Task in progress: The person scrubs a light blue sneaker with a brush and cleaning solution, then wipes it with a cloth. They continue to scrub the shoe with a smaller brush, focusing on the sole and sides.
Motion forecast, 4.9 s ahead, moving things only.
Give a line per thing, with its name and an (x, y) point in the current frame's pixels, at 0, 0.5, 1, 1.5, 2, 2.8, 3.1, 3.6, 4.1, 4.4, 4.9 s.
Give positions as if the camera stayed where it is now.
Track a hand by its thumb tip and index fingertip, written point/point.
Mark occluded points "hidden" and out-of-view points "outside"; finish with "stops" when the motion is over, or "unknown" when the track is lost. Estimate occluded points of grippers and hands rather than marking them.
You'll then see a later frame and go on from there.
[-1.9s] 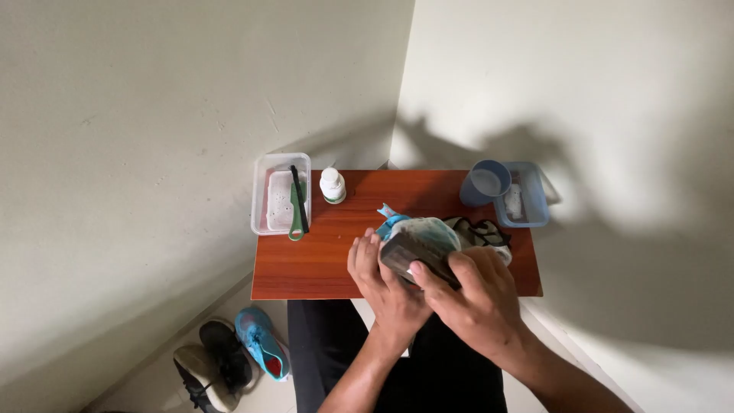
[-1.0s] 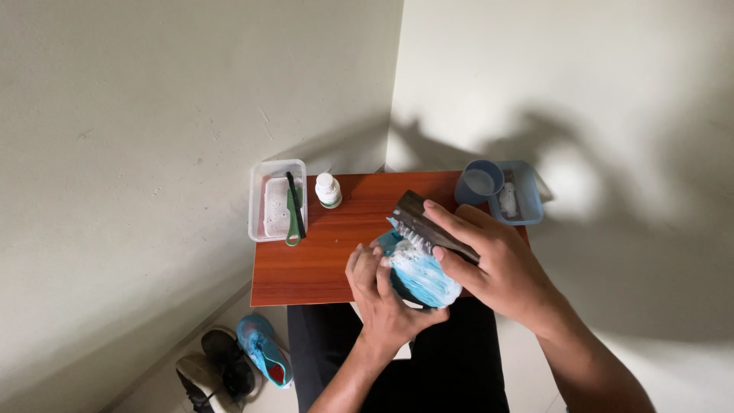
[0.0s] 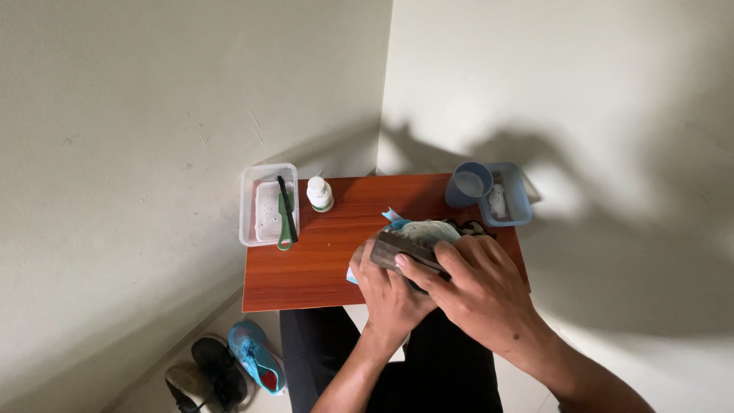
light blue sneaker: (415, 234) (415, 239) (401, 243) (410, 263) (417, 268) (417, 270) (401, 239) (407, 249) (395, 234) (417, 227) (406, 239)
dark wooden scrub brush: (406, 255) (440, 257) (439, 259) (413, 239) (439, 238) (438, 240) (447, 251) (417, 228) (453, 256) (409, 238) (453, 261)
left hand: (433, 265)/(401, 244) (458, 277)/(391, 238) (445, 277)/(370, 233) (439, 267)/(391, 243) (456, 290)/(401, 251) (453, 301)/(393, 256) (433, 261)/(372, 227) (431, 262)/(388, 230) (439, 262)/(362, 224) (422, 254)/(384, 230) (449, 272)/(376, 227)
right hand: (427, 266)/(399, 258) (459, 265)/(434, 256) (459, 270)/(439, 260) (437, 256)/(410, 239) (451, 261)/(440, 236) (447, 264)/(440, 227) (459, 273)/(438, 249) (433, 251)/(411, 228) (465, 275)/(454, 257) (436, 251)/(406, 241) (463, 279)/(456, 264)

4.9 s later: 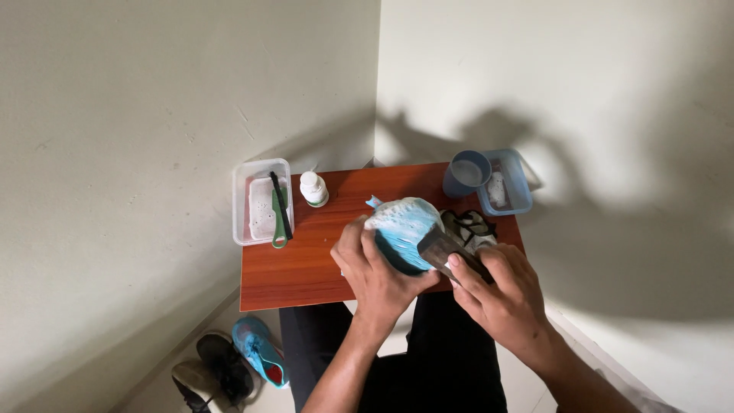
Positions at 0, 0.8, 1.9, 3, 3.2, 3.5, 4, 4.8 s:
light blue sneaker: (400, 234) (402, 236) (386, 241) (413, 261) (400, 258) (388, 249) (411, 251) (397, 211)
dark wooden scrub brush: (450, 255) (459, 251) (418, 236) (425, 214) (441, 227) (454, 247) (414, 225) (382, 237)
left hand: (446, 266)/(369, 223) (444, 266)/(369, 228) (438, 267)/(356, 231) (447, 285)/(380, 253) (432, 283)/(365, 255) (424, 273)/(352, 246) (443, 259)/(389, 228) (404, 241)/(367, 224)
right hand: (461, 272)/(452, 258) (493, 260)/(463, 251) (438, 251)/(422, 236) (440, 231)/(417, 187) (456, 249)/(435, 203) (465, 270)/(448, 220) (438, 246)/(410, 227) (416, 249)/(373, 238)

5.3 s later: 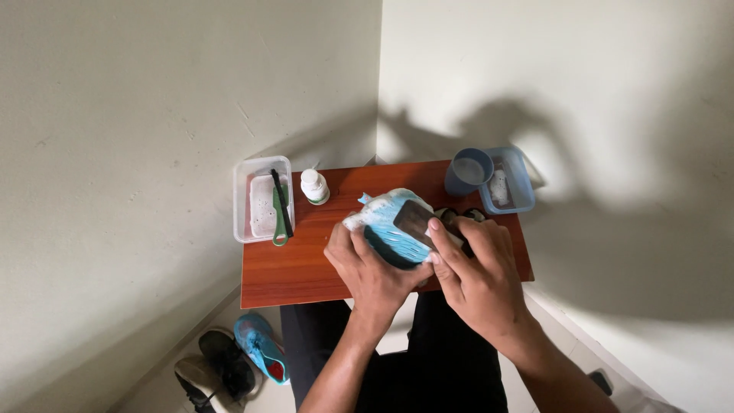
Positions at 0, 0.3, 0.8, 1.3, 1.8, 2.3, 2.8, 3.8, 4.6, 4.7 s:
light blue sneaker: (388, 229) (393, 238) (397, 234) (397, 240) (393, 243) (392, 241) (386, 232) (356, 229) (376, 235) (381, 239)
dark wooden scrub brush: (424, 227) (404, 209) (449, 242) (433, 243) (439, 237) (422, 234) (423, 233) (368, 199) (421, 259) (417, 246)
left hand: (437, 252)/(355, 220) (422, 244)/(367, 224) (446, 264)/(362, 228) (432, 263)/(369, 236) (436, 259)/(361, 245) (418, 258)/(370, 240) (409, 247)/(359, 232) (379, 233)/(361, 224) (422, 285)/(345, 233) (415, 266)/(355, 237)
right hand: (437, 251)/(431, 224) (419, 232)/(400, 203) (444, 264)/(457, 227) (428, 265)/(439, 234) (431, 256)/(448, 215) (417, 258)/(424, 214) (413, 249)/(423, 215) (368, 223)/(368, 183) (416, 281)/(434, 249) (413, 266)/(421, 237)

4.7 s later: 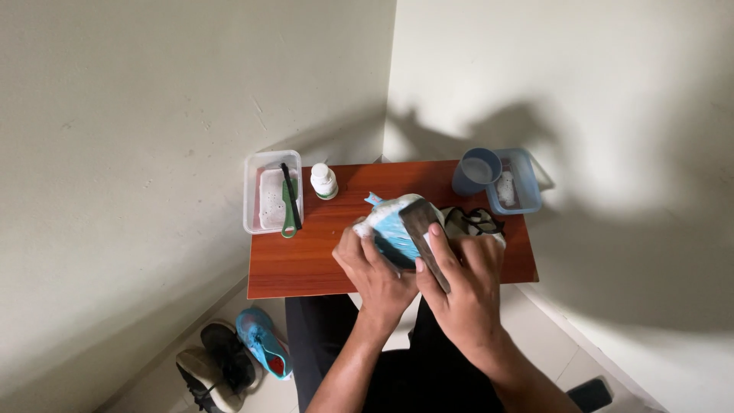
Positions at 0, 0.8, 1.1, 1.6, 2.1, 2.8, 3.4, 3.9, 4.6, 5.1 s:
light blue sneaker: (390, 231) (387, 219) (402, 203) (388, 214) (404, 206) (406, 241) (394, 235) (389, 235) (401, 223) (378, 237)
dark wooden scrub brush: (425, 239) (437, 234) (391, 221) (433, 231) (384, 230) (428, 194) (455, 230) (447, 220) (484, 229) (505, 220)
left hand: (423, 259)/(365, 228) (425, 238)/(355, 214) (412, 236)/(365, 214) (422, 233)/(359, 211) (398, 240)/(374, 222) (449, 263)/(376, 238) (431, 259)/(357, 235) (424, 258)/(352, 233) (443, 250)/(369, 211) (419, 244)/(407, 206)
right hand: (421, 258)/(430, 229) (449, 252)/(429, 231) (425, 228)/(382, 219) (452, 247)/(425, 232) (421, 239)/(374, 231) (432, 215)/(427, 176) (462, 258)/(460, 211) (451, 233)/(456, 197) (491, 251)/(485, 214) (513, 236)/(509, 210)

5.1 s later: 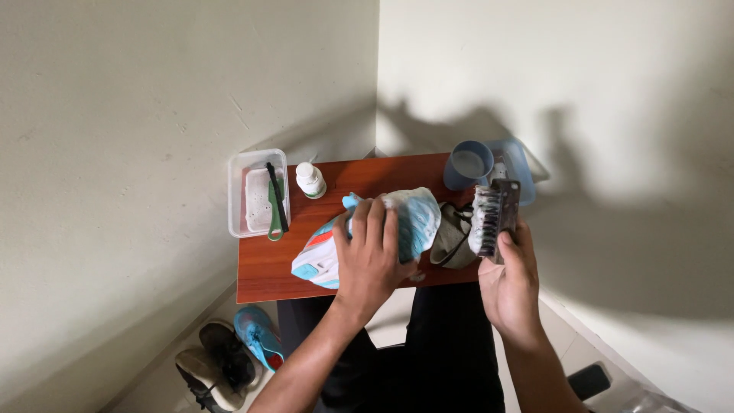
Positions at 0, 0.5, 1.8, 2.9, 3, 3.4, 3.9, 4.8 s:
light blue sneaker: (367, 237) (346, 239) (352, 241) stops
dark wooden scrub brush: (495, 218) (484, 219) (255, 198) (255, 192) stops
left hand: (408, 244)/(393, 206) (399, 242)/(414, 218) (238, 254)/(220, 239) (300, 237)/(296, 223) (337, 242)/(331, 226) (456, 260)/(450, 244) (441, 271)/(439, 263) (425, 266)/(427, 247)
right hand: (503, 234)/(499, 207) (491, 227)/(488, 208) (251, 211)/(277, 214) (314, 229)/(327, 229) (352, 240)/(363, 237) (471, 252)/(463, 238) (471, 253)/(465, 254) (487, 237)/(489, 237)

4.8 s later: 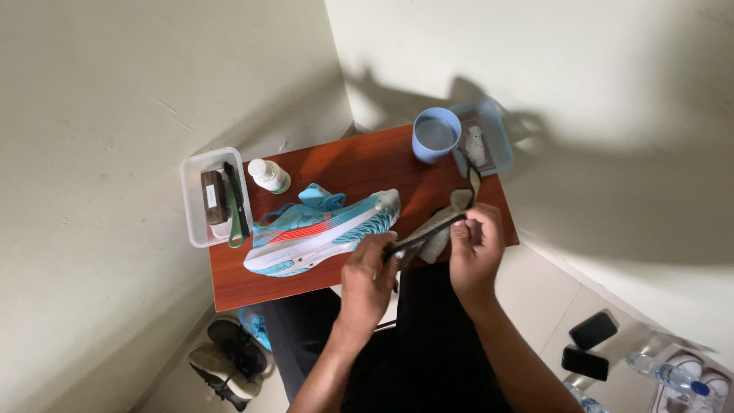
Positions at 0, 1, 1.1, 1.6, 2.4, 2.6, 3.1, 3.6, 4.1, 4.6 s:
light blue sneaker: (321, 234) (305, 238) (306, 239) (307, 240) (309, 239) (307, 240) (305, 236) (300, 234) (312, 233) (312, 235)
grey-green cloth with black trim: (438, 227) (390, 217) (388, 216) (386, 217) (386, 218) (381, 218) (371, 207) (383, 213) (455, 209) (397, 221)
left hand: (400, 254)/(399, 235) (359, 226)/(345, 206) (359, 225)/(345, 205) (360, 227)/(343, 205) (369, 237)/(354, 219) (367, 239)/(351, 221) (364, 235)/(351, 218) (361, 225)/(335, 207) (365, 227)/(338, 203) (363, 223)/(340, 198)
right hand: (461, 216)/(463, 216) (373, 209)/(397, 188) (376, 210)/(398, 191) (387, 239)/(396, 204) (394, 192)/(386, 180) (391, 191)/(391, 184) (364, 214)/(366, 194) (399, 221)/(399, 217) (477, 200)/(476, 205) (400, 239)/(400, 239)

